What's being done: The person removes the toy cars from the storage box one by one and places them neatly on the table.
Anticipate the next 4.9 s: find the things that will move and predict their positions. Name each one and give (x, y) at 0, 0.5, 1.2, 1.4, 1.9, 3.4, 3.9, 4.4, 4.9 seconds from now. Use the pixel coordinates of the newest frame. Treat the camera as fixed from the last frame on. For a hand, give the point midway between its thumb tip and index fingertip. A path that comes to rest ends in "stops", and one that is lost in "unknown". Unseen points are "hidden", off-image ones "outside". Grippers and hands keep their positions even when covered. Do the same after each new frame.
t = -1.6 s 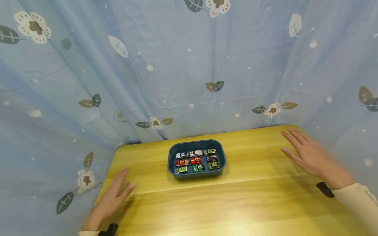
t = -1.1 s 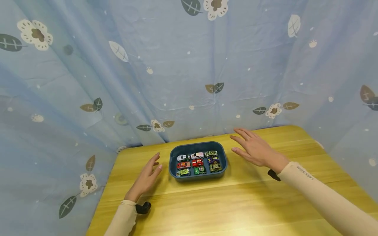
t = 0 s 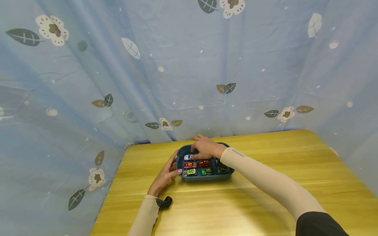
white and black toy police car: (190, 157) (189, 157) (190, 157) (189, 152) (211, 131) (249, 154) stops
right hand: (190, 156) (190, 158) (192, 158) (191, 154) (212, 132) (251, 155) (250, 155) (243, 148) (207, 146)

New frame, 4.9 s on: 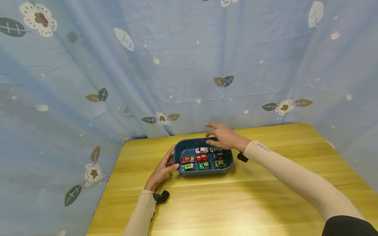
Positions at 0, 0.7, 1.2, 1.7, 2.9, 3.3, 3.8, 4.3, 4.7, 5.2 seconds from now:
red and orange toy car: (187, 159) (187, 159) (186, 161) (186, 160) (186, 159) (186, 157) (188, 151) (196, 145) (204, 144) (216, 142)
right hand: (205, 141) (188, 158) (185, 161) (185, 162) (187, 161) (187, 159) (189, 152) (197, 147) (206, 145) (218, 144)

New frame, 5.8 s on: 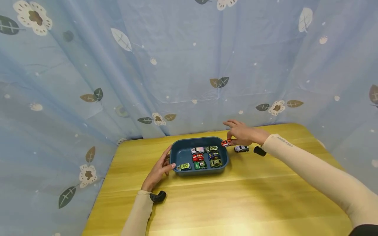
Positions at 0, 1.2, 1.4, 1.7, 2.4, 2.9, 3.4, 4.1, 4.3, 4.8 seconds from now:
red and orange toy car: (227, 142) (244, 154) stops
right hand: (228, 144) (246, 155) (246, 156) (246, 157) (241, 153) (223, 146) (190, 157) (183, 164) (183, 164) (184, 169)

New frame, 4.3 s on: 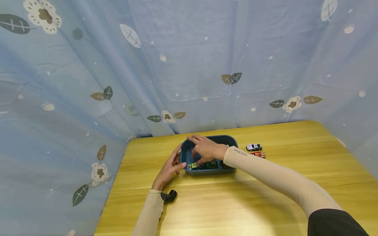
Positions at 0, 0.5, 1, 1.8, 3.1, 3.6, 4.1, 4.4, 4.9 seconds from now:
lime green and gray toy car: (193, 166) (193, 166) (193, 165) (193, 163) (231, 138) (252, 146) (268, 164) (265, 166) (260, 165)
right hand: (194, 163) (195, 168) (196, 168) (195, 165) (234, 141) (256, 148) (271, 166) (268, 166) (263, 167)

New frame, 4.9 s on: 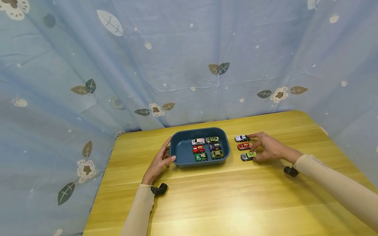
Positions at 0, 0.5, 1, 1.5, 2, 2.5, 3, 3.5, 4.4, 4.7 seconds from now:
right hand: (251, 157) (252, 157) (251, 156) (232, 144) (209, 138) (200, 141) (198, 138) (197, 141) stops

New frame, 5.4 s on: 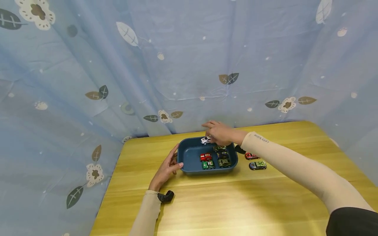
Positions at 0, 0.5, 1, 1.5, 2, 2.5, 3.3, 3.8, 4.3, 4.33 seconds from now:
white and pink toy car: (207, 140) (226, 130) (249, 129) (267, 137) (271, 144) stops
right hand: (207, 140) (226, 130) (250, 130) (268, 138) (273, 144) (270, 145) (268, 146) (268, 144) (242, 135) (240, 135)

